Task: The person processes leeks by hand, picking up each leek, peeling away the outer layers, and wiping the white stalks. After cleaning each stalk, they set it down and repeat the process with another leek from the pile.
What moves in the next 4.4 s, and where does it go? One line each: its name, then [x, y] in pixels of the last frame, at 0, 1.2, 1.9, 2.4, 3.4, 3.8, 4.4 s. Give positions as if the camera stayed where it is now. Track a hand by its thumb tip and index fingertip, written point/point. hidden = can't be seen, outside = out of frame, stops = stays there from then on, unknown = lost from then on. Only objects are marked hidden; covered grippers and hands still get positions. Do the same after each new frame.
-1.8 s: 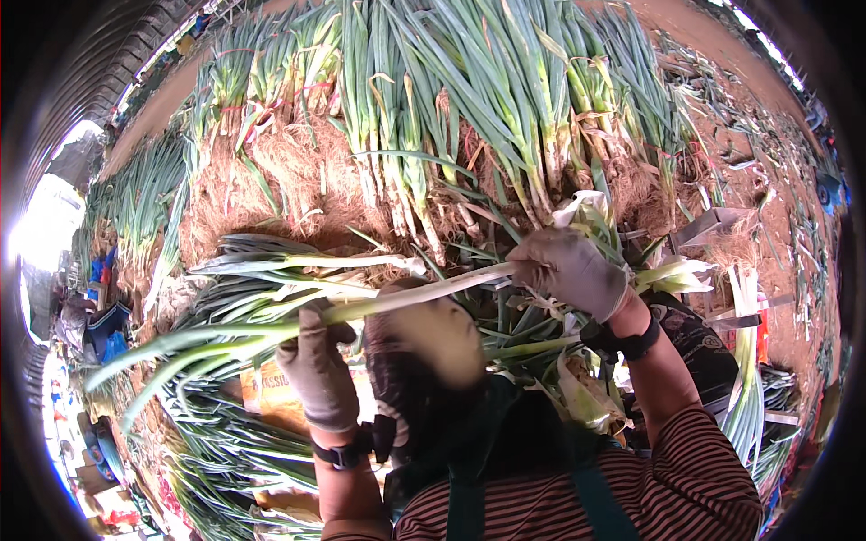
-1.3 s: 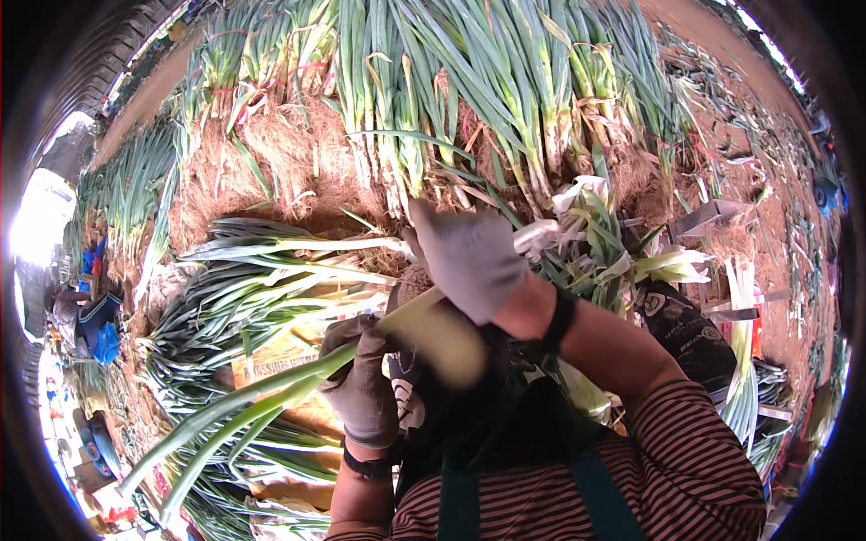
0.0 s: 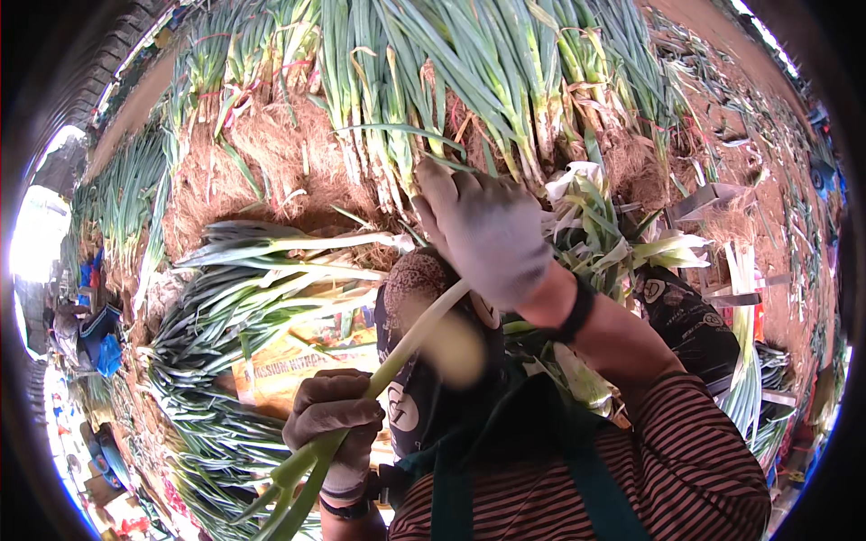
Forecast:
leek with long slender white stalk: [375, 385] [377, 409] [358, 405] [320, 388] [296, 373] [295, 395] [279, 391]
left hand: [394, 407]/[376, 409] [388, 453]/[406, 446] [375, 446]/[363, 444] [303, 421]/[283, 404] [257, 400]/[243, 381] [285, 432]/[259, 408] [262, 431]/[240, 400]
right hand: [432, 213]/[432, 175] [464, 347]/[467, 336] [465, 314]/[465, 295] [487, 293]/[505, 278] [461, 289]/[464, 277] [436, 287]/[436, 277] [549, 218]/[542, 228]

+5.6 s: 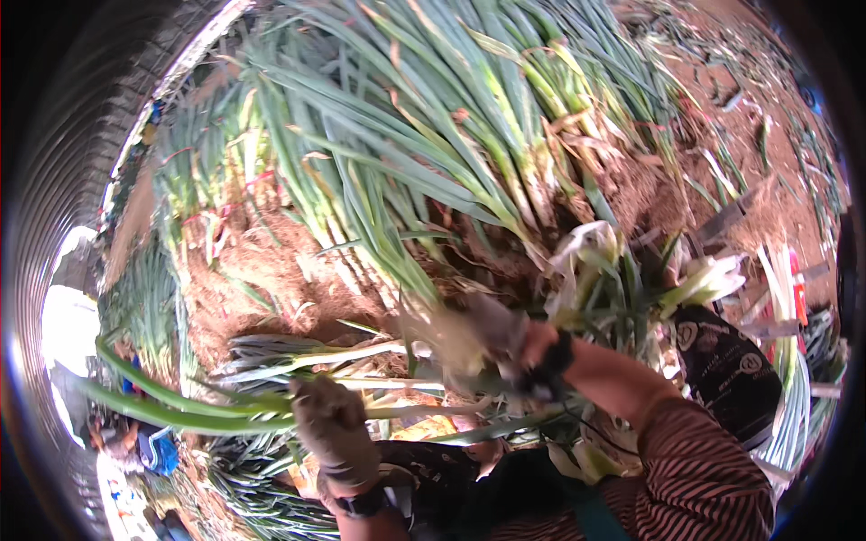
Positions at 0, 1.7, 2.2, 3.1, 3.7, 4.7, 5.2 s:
leek with long slender white stalk: [304, 413] [312, 513] stops
leek with thick green leaves: hidden [395, 299] [349, 356] [346, 364] [341, 376] [378, 351] [375, 359]
left hand: [297, 387]/[327, 402] [482, 365]/[490, 356] [409, 352]/[414, 350] [385, 356]/[392, 341] [364, 361]/[366, 357] [421, 352]/[422, 345] [407, 339]/[414, 336]
right hand: [440, 315]/[446, 316] [505, 339]/[505, 315] [517, 391]/[528, 376] [491, 366]/[497, 348] [528, 372]/[542, 325] [527, 417]/[530, 398] [572, 448]/[578, 427]

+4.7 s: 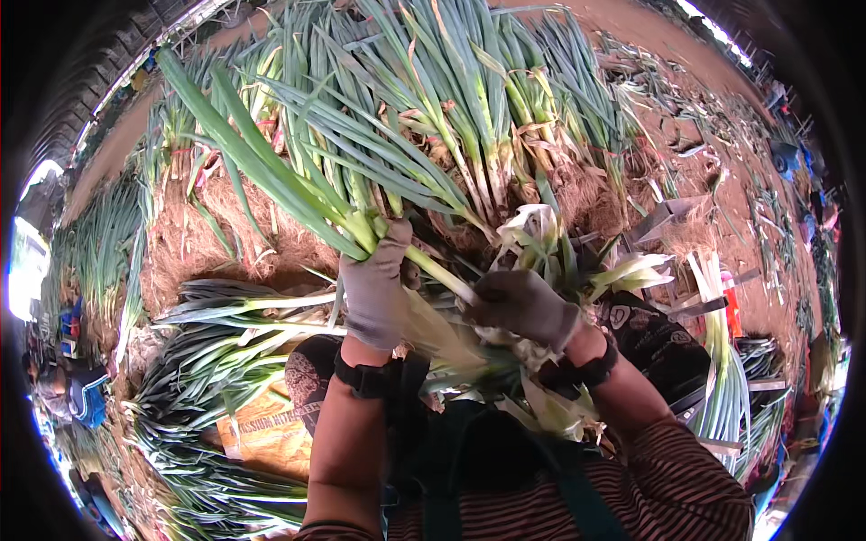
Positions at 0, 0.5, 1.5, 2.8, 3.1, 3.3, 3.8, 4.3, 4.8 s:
leek with thick green leaves: [359, 230] [354, 237] [327, 251] [250, 539] hidden hidden hidden hidden outside
left hand: [397, 227]/[396, 227] [382, 227]/[388, 227] [310, 235]/[329, 246] [232, 520]/[239, 519] [277, 488]/[284, 487] [295, 483]/[302, 482] [320, 512]/[324, 511] [321, 534]/[323, 533] outside
right hand: [472, 314]/[474, 303] [513, 347]/[516, 334] [524, 378]/[502, 364] unknown

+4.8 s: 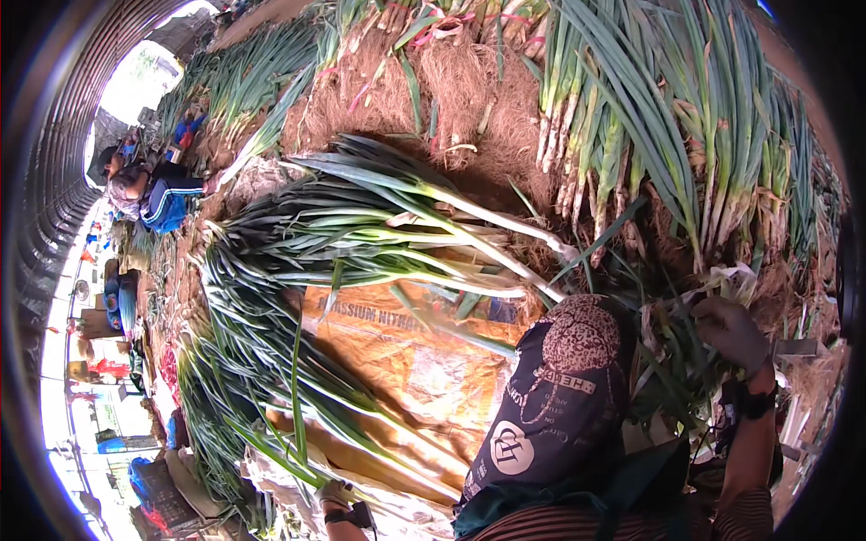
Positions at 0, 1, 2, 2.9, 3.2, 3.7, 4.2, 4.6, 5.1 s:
leek with thick green leaves: [325, 484] [389, 426] hidden hidden hidden hidden hidden hidden hidden
leek with blue-green leaves and bushy roots: [667, 173] [667, 173] [645, 153] [700, 254] [743, 214] [785, 208] [719, 231] [737, 204] [720, 227]
left hand: [335, 475]/[334, 477] [418, 422]/[406, 426] [410, 284]/[407, 271] [803, 374]/[786, 302] [801, 316]/[798, 273] [700, 389]/[692, 385] [754, 239]/[747, 220] [723, 329]/[728, 329] [747, 287]/[730, 263]
right hand: [702, 331]/[699, 314] [663, 370]/[664, 367] [668, 238]/[677, 230] [740, 341]/[743, 332] [714, 391]/[719, 355] [761, 392]/[753, 374] [731, 371]/[736, 353] [728, 369]/[739, 349] [718, 375]/[748, 353]

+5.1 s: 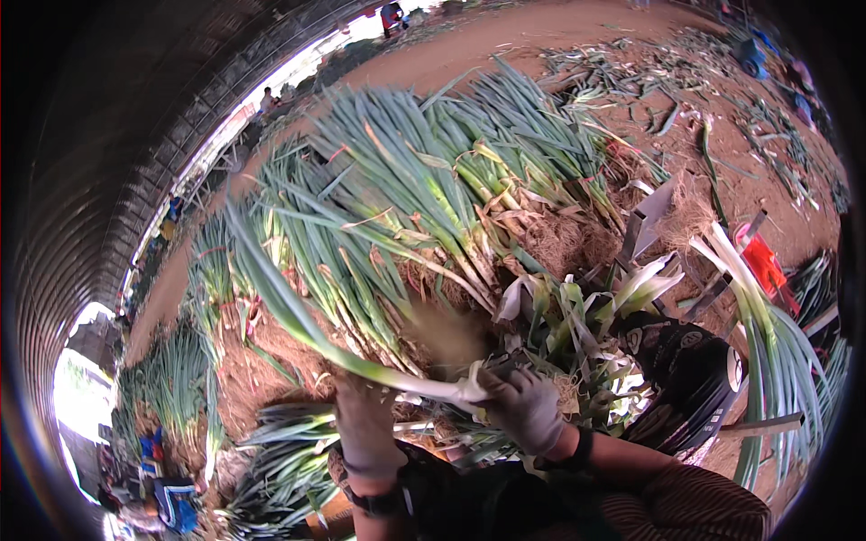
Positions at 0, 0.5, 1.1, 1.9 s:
leek with blue-green leaves and bushy roots: [349, 362] [331, 431] [341, 455] [338, 447]
left hand: [359, 386]/[370, 370] [290, 403]/[305, 410] [304, 435]/[312, 427] [299, 424]/[315, 415]
right hand: [484, 399]/[477, 371] [429, 468]/[383, 414] [498, 482]/[489, 479] [490, 455]/[496, 445]

